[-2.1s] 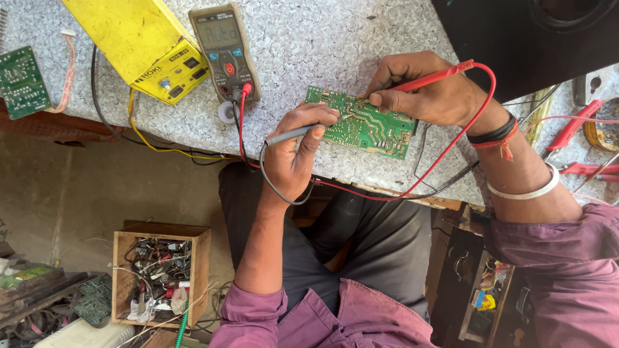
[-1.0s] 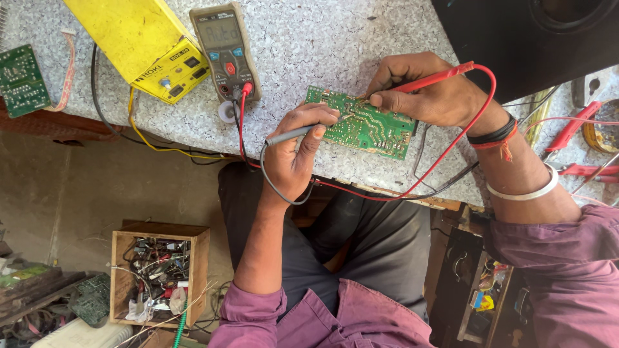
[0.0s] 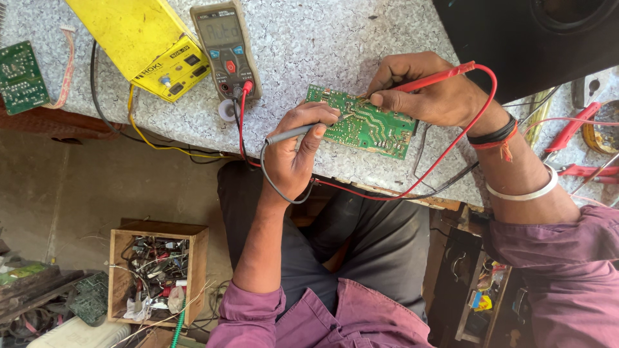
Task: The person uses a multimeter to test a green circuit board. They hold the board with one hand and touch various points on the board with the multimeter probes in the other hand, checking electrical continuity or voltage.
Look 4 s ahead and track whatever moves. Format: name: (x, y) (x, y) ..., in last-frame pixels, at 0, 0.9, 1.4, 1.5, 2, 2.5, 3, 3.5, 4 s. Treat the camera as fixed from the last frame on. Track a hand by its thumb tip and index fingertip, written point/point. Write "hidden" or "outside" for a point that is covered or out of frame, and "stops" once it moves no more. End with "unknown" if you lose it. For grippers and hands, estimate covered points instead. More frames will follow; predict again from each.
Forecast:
right hand: (374, 104)/(373, 99) (375, 103)/(373, 98) (374, 103)/(372, 99) (373, 102)/(371, 99) (381, 105)/(374, 99) (383, 113)/(380, 107) (387, 95)/(376, 91) stops

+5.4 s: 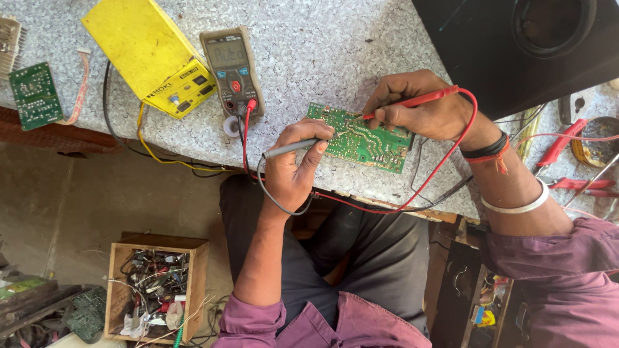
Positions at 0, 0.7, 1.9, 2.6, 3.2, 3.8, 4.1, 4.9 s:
large green circuit board: (358, 138) (358, 138) (358, 138) (358, 138) (358, 138) (358, 138) (358, 138) (375, 78)
red multimeter probe: (406, 103) (405, 105) (400, 104) (398, 104) (401, 103) (398, 96) (403, 84) (434, 80)
dark gray multimeter probe: (297, 146) (298, 146) (295, 144) (296, 143) (291, 136) (296, 141) (296, 141) (285, 140)
left hand: (327, 141)/(326, 135) (326, 142)/(327, 135) (326, 139)/(326, 133) (326, 138)/(326, 131) (319, 129)/(322, 122) (323, 131)/(324, 123) (324, 132)/(324, 122) (310, 135)/(313, 125)
right hand: (381, 115)/(369, 114) (381, 116)/(369, 115) (377, 118)/(366, 115) (378, 116)/(365, 114) (378, 116)/(368, 114) (378, 108)/(372, 101) (380, 91)/(369, 78) (396, 71)/(405, 56)

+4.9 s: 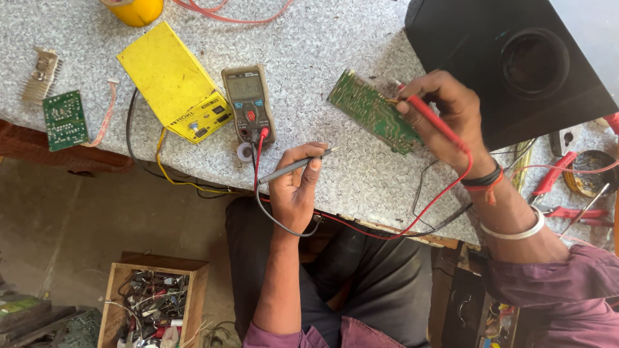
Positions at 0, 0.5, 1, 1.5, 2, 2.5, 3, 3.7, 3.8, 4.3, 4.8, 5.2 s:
large green circuit board: (377, 113) (368, 152) (365, 153) (371, 156) (374, 164) (375, 169) (375, 169) (375, 157) (374, 155) (377, 148) stops
red multimeter probe: (431, 116) (411, 131) (396, 137) (400, 137) (396, 151) (393, 159) (392, 160) (396, 147) (396, 144) (400, 134) (403, 123) (413, 127)
dark gray multimeter probe: (293, 166) (289, 165) (288, 168) (292, 168) (283, 172) (333, 174) (333, 175) (310, 169) (311, 169) (324, 175) stops
left hand: (317, 163)/(320, 154) (310, 159)/(311, 149) (310, 159)/(315, 149) (311, 159)/(323, 150) (293, 155)/(301, 142) (352, 166)/(327, 140) (347, 162)/(328, 140) (319, 166)/(303, 139) (320, 166)/(309, 140) (339, 167)/(332, 151) (340, 171)/(332, 156) (340, 170)/(332, 157)
right hand: (397, 107)/(405, 94) (383, 137)/(380, 123) (372, 135)/(376, 116) (372, 134)/(379, 116) (370, 150)/(375, 133) (369, 155)/(372, 135) (369, 156)/(373, 136) (371, 141)/(378, 122) (372, 138)/(380, 118) (376, 128)/(387, 110) (379, 124)/(388, 99) (389, 124)/(381, 111)

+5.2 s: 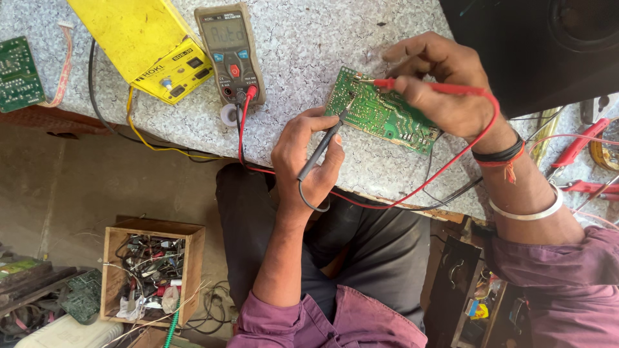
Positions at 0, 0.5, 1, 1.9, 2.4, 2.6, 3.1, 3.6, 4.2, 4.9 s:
right hand: (397, 82)/(389, 65) (391, 98)/(390, 92) (396, 96)/(392, 91) (397, 94)/(395, 90) (395, 95)/(392, 92) (397, 96)/(393, 90) (397, 95)/(393, 92) (397, 98)/(395, 96) stops

